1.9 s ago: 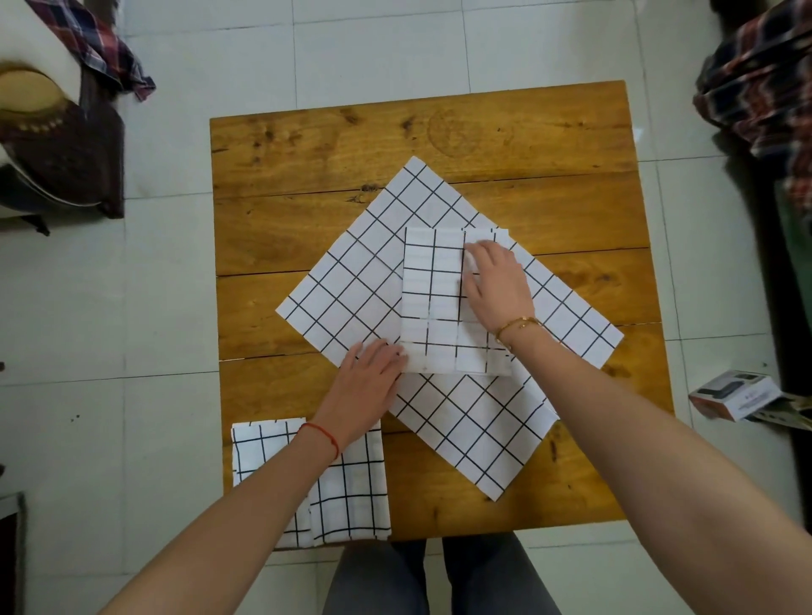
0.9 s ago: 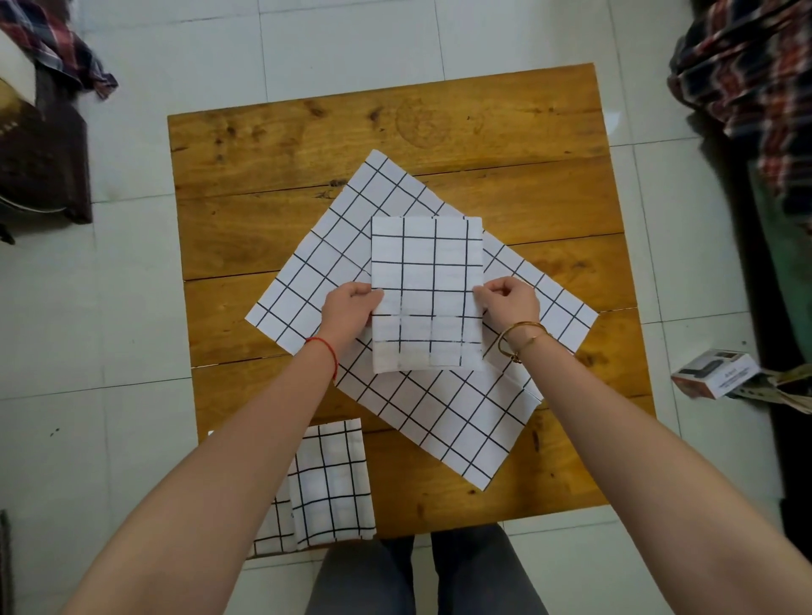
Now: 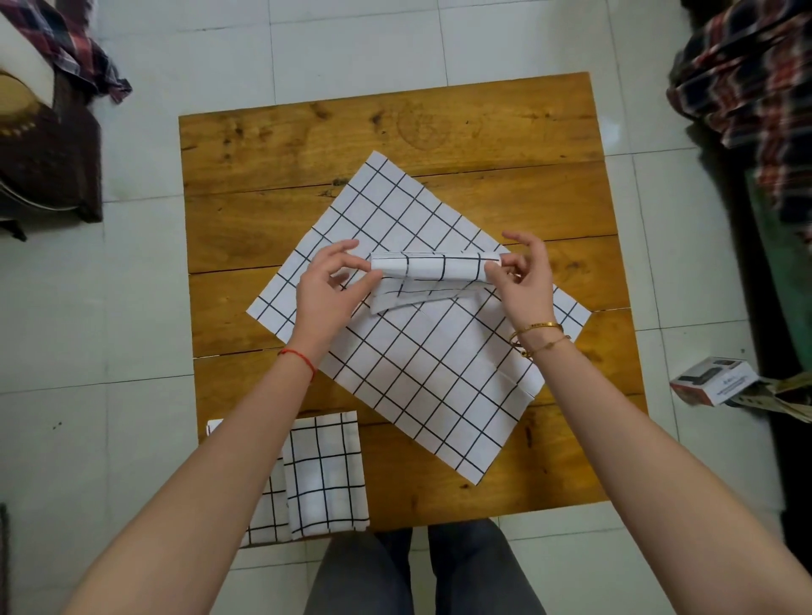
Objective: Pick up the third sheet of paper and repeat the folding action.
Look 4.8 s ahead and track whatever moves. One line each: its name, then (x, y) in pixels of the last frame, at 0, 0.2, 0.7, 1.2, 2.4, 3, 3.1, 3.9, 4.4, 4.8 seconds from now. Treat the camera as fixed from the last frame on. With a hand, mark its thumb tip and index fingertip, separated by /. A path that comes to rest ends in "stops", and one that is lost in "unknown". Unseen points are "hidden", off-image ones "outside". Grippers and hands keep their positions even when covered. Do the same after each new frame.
white sheet with black grid: (434, 276) (431, 283) (434, 308) (426, 304) (432, 303) (434, 305) (435, 304) (433, 305) (422, 311) (410, 359)
left hand: (378, 273)/(372, 270) (376, 272)/(370, 270) (384, 304)/(376, 278) (381, 311)/(375, 268) (384, 354)/(386, 313) (384, 374)/(386, 334) (386, 373)/(387, 335) (398, 331)/(381, 329) (381, 326)/(359, 315) (381, 378)/(381, 368)
right hand: (491, 264)/(504, 236) (493, 261)/(485, 250) (477, 268)/(481, 266) (450, 287)/(447, 262) (440, 340)/(433, 311) (476, 365)/(471, 342) (481, 364)/(475, 342) (462, 275)/(448, 263) (458, 292)/(459, 288) (444, 361)/(450, 353)

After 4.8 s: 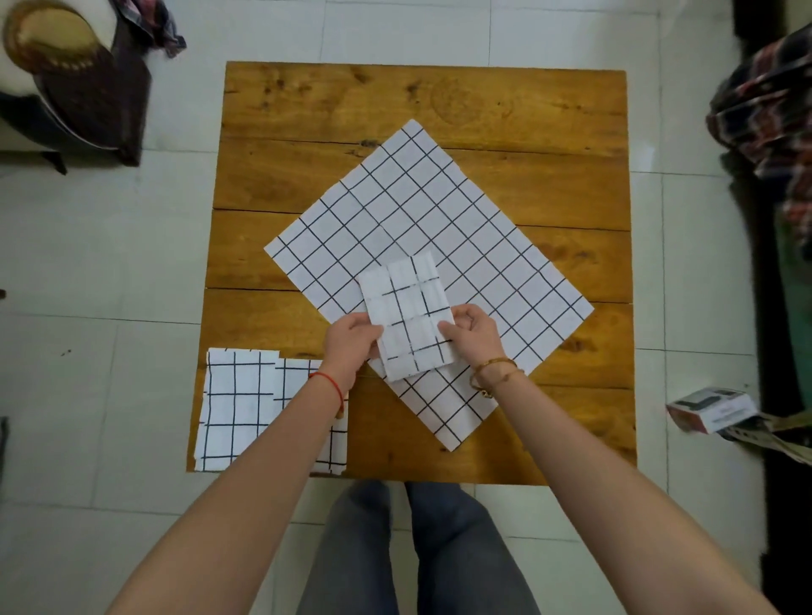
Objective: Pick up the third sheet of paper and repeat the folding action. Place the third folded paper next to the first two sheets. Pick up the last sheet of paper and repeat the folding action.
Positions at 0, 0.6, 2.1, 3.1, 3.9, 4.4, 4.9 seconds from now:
white sheet with black grid: (410, 317) (381, 417) stops
white sheet with black grid: (429, 279) (429, 279) (442, 218) (461, 209) (457, 208) (449, 190) (442, 187)
left hand: (379, 331)/(381, 322) (346, 424)/(344, 399) (382, 295)/(389, 261) (359, 269)/(379, 254) (309, 175)/(344, 149) (323, 193)/(331, 186) (329, 169)/(328, 172)
right hand: (442, 323)/(449, 317) (419, 420)/(420, 430) (476, 274)/(477, 251) (408, 283)/(412, 272) (338, 284)/(361, 266) (410, 222)/(405, 228) (392, 230)/(422, 213)

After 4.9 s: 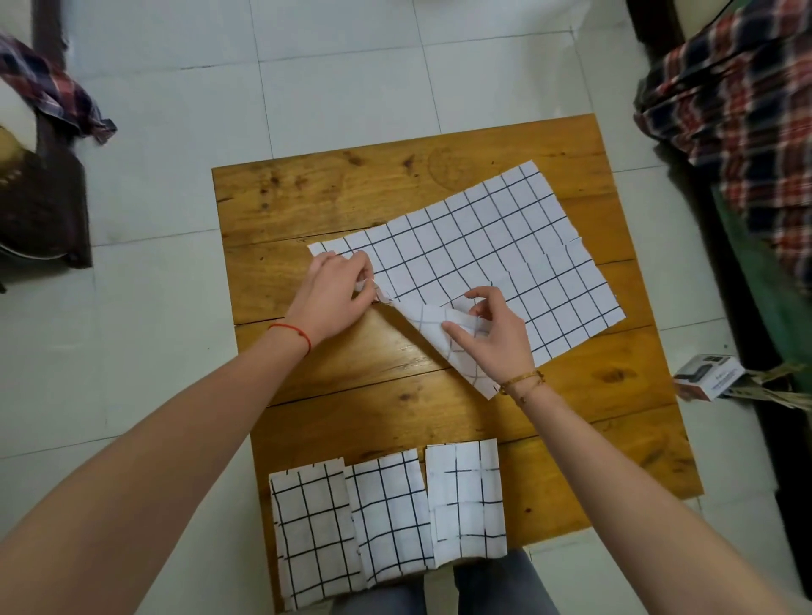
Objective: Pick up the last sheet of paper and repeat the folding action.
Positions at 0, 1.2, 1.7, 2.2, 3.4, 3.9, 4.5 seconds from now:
white sheet with black grid: (482, 271) (642, 276) outside outside (685, 445) (528, 319) (505, 304)
left hand: (369, 275)/(368, 279) (401, 5)/(359, 26) unknown
right hand: (446, 323)/(468, 298) outside unknown

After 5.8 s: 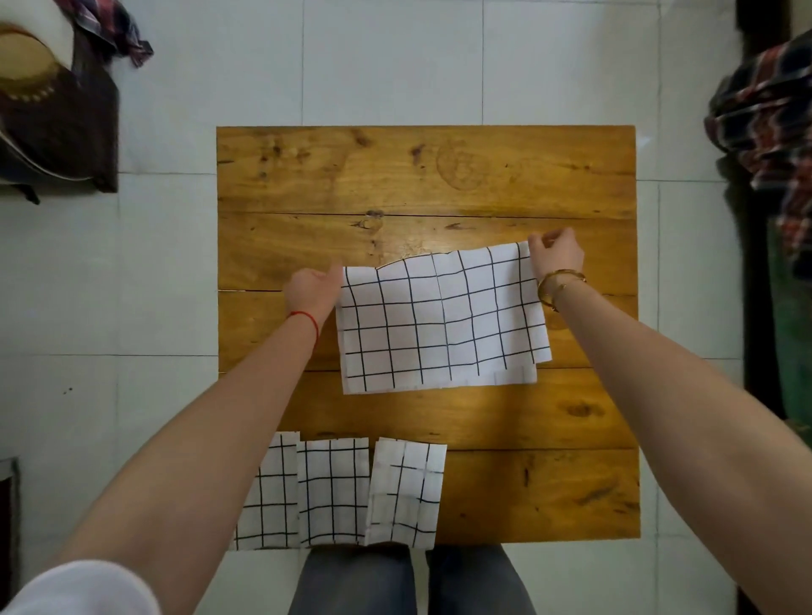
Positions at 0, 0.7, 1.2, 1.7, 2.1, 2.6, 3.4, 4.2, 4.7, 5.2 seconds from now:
white sheet with black grid: (441, 318) (435, 309) (432, 308) (432, 308) (432, 309) (432, 311) (425, 309) (456, 309) stops
left hand: (336, 263)/(333, 291) (333, 251)/(326, 254) (370, 289)/(356, 246) (382, 298)/(358, 251) (382, 297)/(360, 252) (347, 315)/(322, 311) (369, 310)/(342, 289) (486, 336)/(470, 295) (416, 312)/(415, 262) (425, 311)/(416, 248)
right hand: (535, 234)/(545, 239) (537, 240)/(537, 247) (426, 267)/(428, 234) (382, 279)/(383, 247) (504, 267)/(524, 238) (447, 312)/(453, 272) (425, 335)/(428, 289) (518, 295)/(500, 309) (504, 321)/(506, 325) (435, 293)/(432, 253)

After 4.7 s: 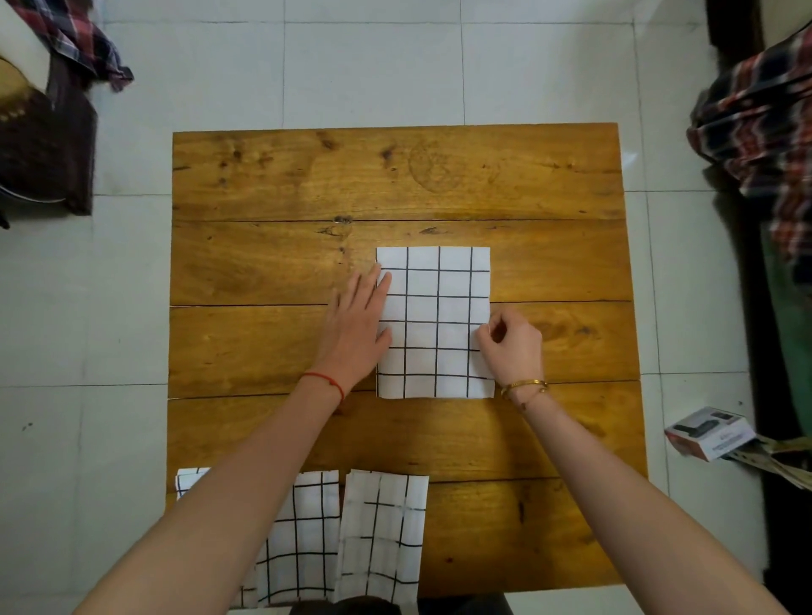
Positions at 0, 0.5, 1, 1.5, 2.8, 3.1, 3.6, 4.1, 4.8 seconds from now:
white sheet with black grid: (435, 322) (434, 320) (433, 320) (432, 316) (430, 319) (422, 323) (411, 322) (415, 324) (440, 355)
left hand: (389, 323)/(385, 267) (400, 322)/(387, 253) (401, 326)/(388, 254) (396, 333)/(386, 281) (379, 324)/(374, 321) (381, 330)/(371, 312) (372, 330)/(369, 331) (376, 333)/(377, 327) (373, 335)/(363, 327)
right hand: (487, 331)/(489, 335) (409, 301)/(405, 258) (472, 284)/(484, 249) (428, 313)/(427, 277) (479, 324)/(484, 326) (474, 330)/(482, 324) (451, 334)/(458, 337) (465, 324)/(470, 327) (506, 311)/(511, 322)

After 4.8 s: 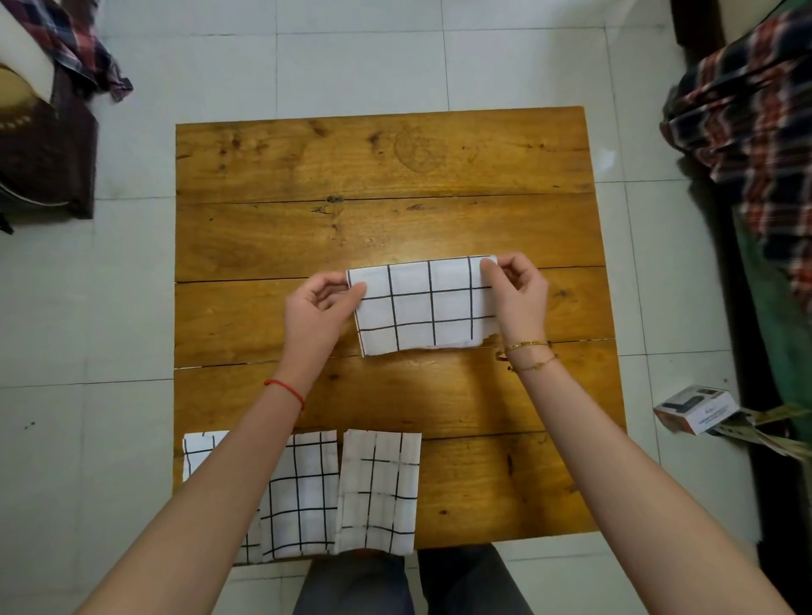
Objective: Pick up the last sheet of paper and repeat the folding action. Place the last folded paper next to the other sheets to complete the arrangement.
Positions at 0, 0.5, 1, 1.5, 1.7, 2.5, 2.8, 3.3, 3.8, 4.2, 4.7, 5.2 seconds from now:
white sheet with black grid: (425, 304) (420, 316) (422, 315) (420, 316) (419, 315) (416, 320) (414, 325) (429, 345) (430, 443) (446, 491) stops
left hand: (364, 288)/(355, 281) (374, 312)/(360, 275) (375, 331)/(371, 283) (373, 333)/(373, 291) (371, 372)/(373, 329) (373, 353)/(351, 353) (383, 341)/(359, 345) (410, 350)/(401, 348) (398, 450)/(389, 424) (418, 518)/(414, 468) (421, 537)/(419, 489) (417, 546)/(419, 493)
right hand: (484, 263)/(488, 271) (468, 297)/(484, 288) (402, 328)/(400, 294) (452, 320)/(454, 287) (409, 364)/(404, 329) (457, 294)/(457, 286) (438, 289)/(434, 280) (467, 338)/(469, 333) (470, 447)/(469, 448) (483, 493)/(485, 499) (498, 499)/(505, 491) (483, 520)/(489, 490)

